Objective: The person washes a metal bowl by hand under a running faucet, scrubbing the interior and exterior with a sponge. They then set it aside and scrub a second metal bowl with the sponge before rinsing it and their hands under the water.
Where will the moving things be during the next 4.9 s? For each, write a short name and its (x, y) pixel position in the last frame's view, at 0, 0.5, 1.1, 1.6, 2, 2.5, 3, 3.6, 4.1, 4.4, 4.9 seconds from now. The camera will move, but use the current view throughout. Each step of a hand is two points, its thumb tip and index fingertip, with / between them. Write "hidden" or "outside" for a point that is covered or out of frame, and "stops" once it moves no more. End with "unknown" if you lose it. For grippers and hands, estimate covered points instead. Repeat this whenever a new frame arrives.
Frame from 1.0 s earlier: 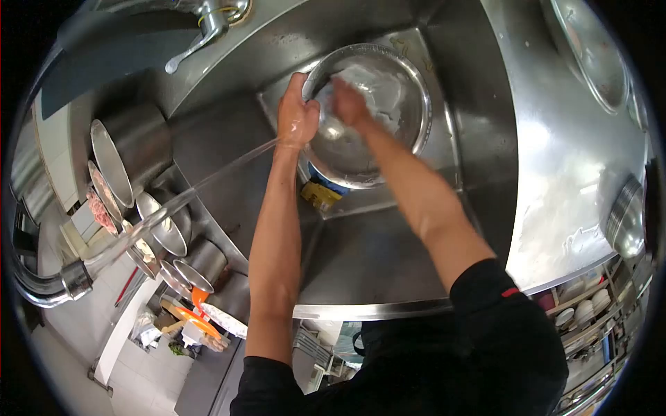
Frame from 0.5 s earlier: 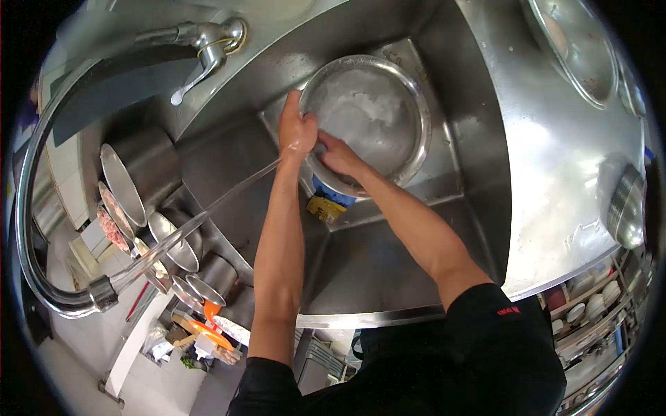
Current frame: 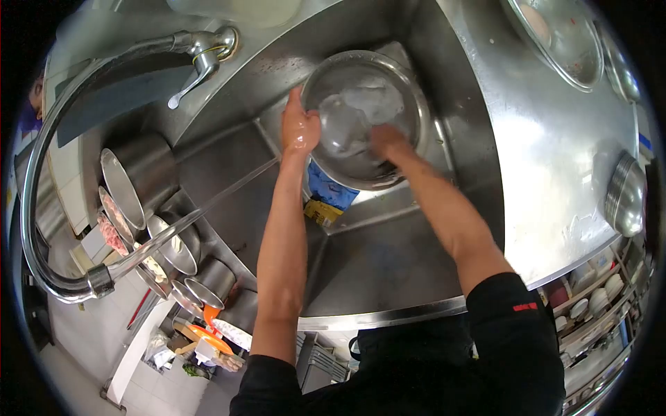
wide stainless steel bowl: (364, 120) (370, 110) (374, 116) (370, 128) (382, 139) (364, 120) (364, 125) (332, 134) (323, 138) stops
gray-green scouring sponge: (346, 110) (377, 72) (417, 89) (371, 94) (334, 130) (330, 153) (402, 69) (398, 83) (387, 122) (346, 247) hidden
left hand: (310, 111)/(304, 85) (315, 102)/(310, 88) (322, 110)/(325, 82) (317, 134)/(315, 106) (306, 116)/(331, 116) (288, 124)/(310, 119) (315, 142)/(306, 121) (314, 182)/(309, 174) (287, 125)/(312, 117) (323, 108)/(321, 115) (275, 251)/(276, 244)
right hand: (372, 141)/(372, 138) (372, 68)/(379, 64) (412, 107)/(406, 94) (373, 100)/(369, 94) (334, 113)/(326, 126) (322, 161)/(329, 152) (399, 76)/(398, 72) (274, 139)/(277, 130) (322, 177)/(316, 156) (379, 294)/(276, 166) unknown

